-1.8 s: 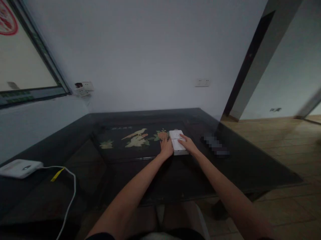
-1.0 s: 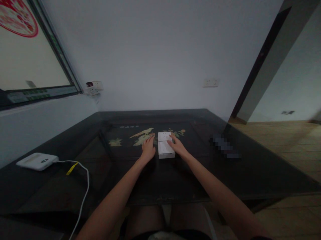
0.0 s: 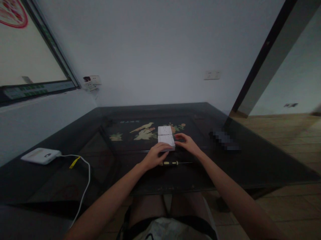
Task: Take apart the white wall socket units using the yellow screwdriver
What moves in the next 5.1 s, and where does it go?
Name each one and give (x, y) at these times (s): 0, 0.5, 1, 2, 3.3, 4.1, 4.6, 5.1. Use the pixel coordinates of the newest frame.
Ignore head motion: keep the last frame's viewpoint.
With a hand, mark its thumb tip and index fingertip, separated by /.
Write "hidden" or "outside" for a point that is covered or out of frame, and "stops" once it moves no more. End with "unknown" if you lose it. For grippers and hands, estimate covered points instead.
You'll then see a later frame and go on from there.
white switch cover frame: (167, 141) (166, 141) (167, 143) (166, 140) (127, 138) stops
white socket cover frame: (165, 130) (165, 130) (165, 130) (165, 130) (164, 130) (162, 122) (133, 138) (135, 151)
left hand: (168, 152)/(173, 149) (163, 148)/(160, 136) (163, 151)/(161, 137) (163, 146)/(161, 134) (158, 134)/(155, 125) (159, 128)/(157, 122) (127, 133)/(130, 143) (134, 146)/(131, 145)
right hand: (175, 143)/(174, 137) (172, 151)/(169, 136) (173, 150)/(171, 136) (173, 146)/(172, 133) (170, 135)/(170, 126) (169, 129)/(168, 123) (179, 137)/(178, 135) (179, 137)/(177, 137)

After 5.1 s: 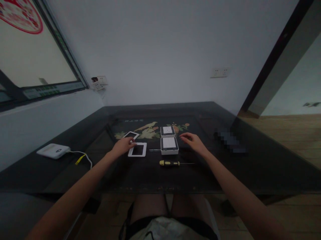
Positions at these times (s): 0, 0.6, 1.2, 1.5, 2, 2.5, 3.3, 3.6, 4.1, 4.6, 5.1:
yellow and black screwdriver: (173, 163) (170, 162) (195, 133) (197, 133) (197, 134) (197, 138) (198, 142) (199, 146) (199, 145) (197, 147) (194, 135)
left hand: (136, 144)/(134, 144) (168, 136)/(171, 134) (175, 149)/(174, 138) (176, 149)/(176, 139) stops
right hand: (182, 137)/(180, 137) (171, 165)/(164, 160) (194, 131)/(200, 124) (195, 133)/(201, 127) (194, 134)/(201, 130) (193, 135)/(201, 137) (196, 140)/(200, 144) (198, 148)/(199, 144) (197, 146)/(196, 145) (196, 143)/(198, 152) (194, 137)/(191, 136)

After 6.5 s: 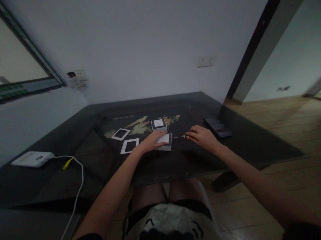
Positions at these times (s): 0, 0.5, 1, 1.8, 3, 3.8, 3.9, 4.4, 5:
white switch rocker: (166, 139) (166, 139) (166, 138) (165, 137) (166, 137) (167, 136) (165, 133) (151, 134) hidden
yellow and black screwdriver: (189, 135) (189, 136) (189, 143) (186, 144) (186, 133) (191, 136) (191, 136) (189, 126) (180, 124)
left hand: (166, 144)/(168, 133) (167, 144)/(168, 133) (166, 143)/(168, 134) (166, 141)/(167, 133) (166, 141)/(168, 133) (170, 141)/(168, 133) (167, 136)/(165, 129) (153, 138)/(149, 131) (164, 143)/(166, 134)
right hand: (188, 138)/(186, 135) (187, 136)/(185, 138) (185, 144)/(185, 143) (184, 144)/(183, 145) (184, 133)/(182, 133) (187, 137)/(185, 137) (188, 135)/(186, 135) (187, 127)/(187, 125) (178, 120)/(179, 119)

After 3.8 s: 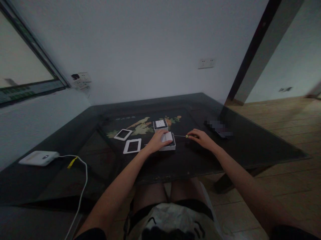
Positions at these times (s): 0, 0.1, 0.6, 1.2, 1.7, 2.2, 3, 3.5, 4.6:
white switch rocker: (169, 136) (167, 133) (152, 135) hidden hidden hidden hidden (152, 135) (152, 135)
white switch rocker: (164, 138) (163, 138) (163, 139) (163, 139) (163, 139) (163, 140) (163, 138) (146, 135) (146, 136)
yellow and black screwdriver: (192, 137) (192, 136) (190, 127) (181, 125) (184, 129) (184, 131) (184, 129) (189, 124) (189, 126)
left hand: (171, 141)/(170, 133) (168, 137)/(166, 129) (154, 138)/(151, 131) (166, 143)/(167, 134) (165, 143)/(167, 135) (166, 144)/(167, 137) (165, 139)/(166, 134) (149, 138)/(149, 131) (172, 146)/(173, 135)
right hand: (188, 137)/(186, 138) (189, 136)/(187, 136) (188, 128)/(188, 125) (179, 120)/(181, 120) (183, 124)/(185, 125) (184, 127)/(186, 127) (185, 124)/(187, 123) (191, 119)/(193, 119) (190, 119)/(192, 119)

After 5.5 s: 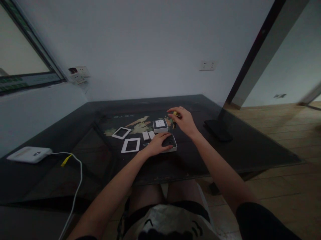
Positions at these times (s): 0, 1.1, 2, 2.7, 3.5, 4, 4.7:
right hand: (169, 114)/(168, 113) (171, 116)/(169, 116) (174, 118)/(171, 118) (168, 115)/(175, 115) (175, 120)/(169, 118) (175, 121)/(170, 118) (168, 118)/(171, 116)

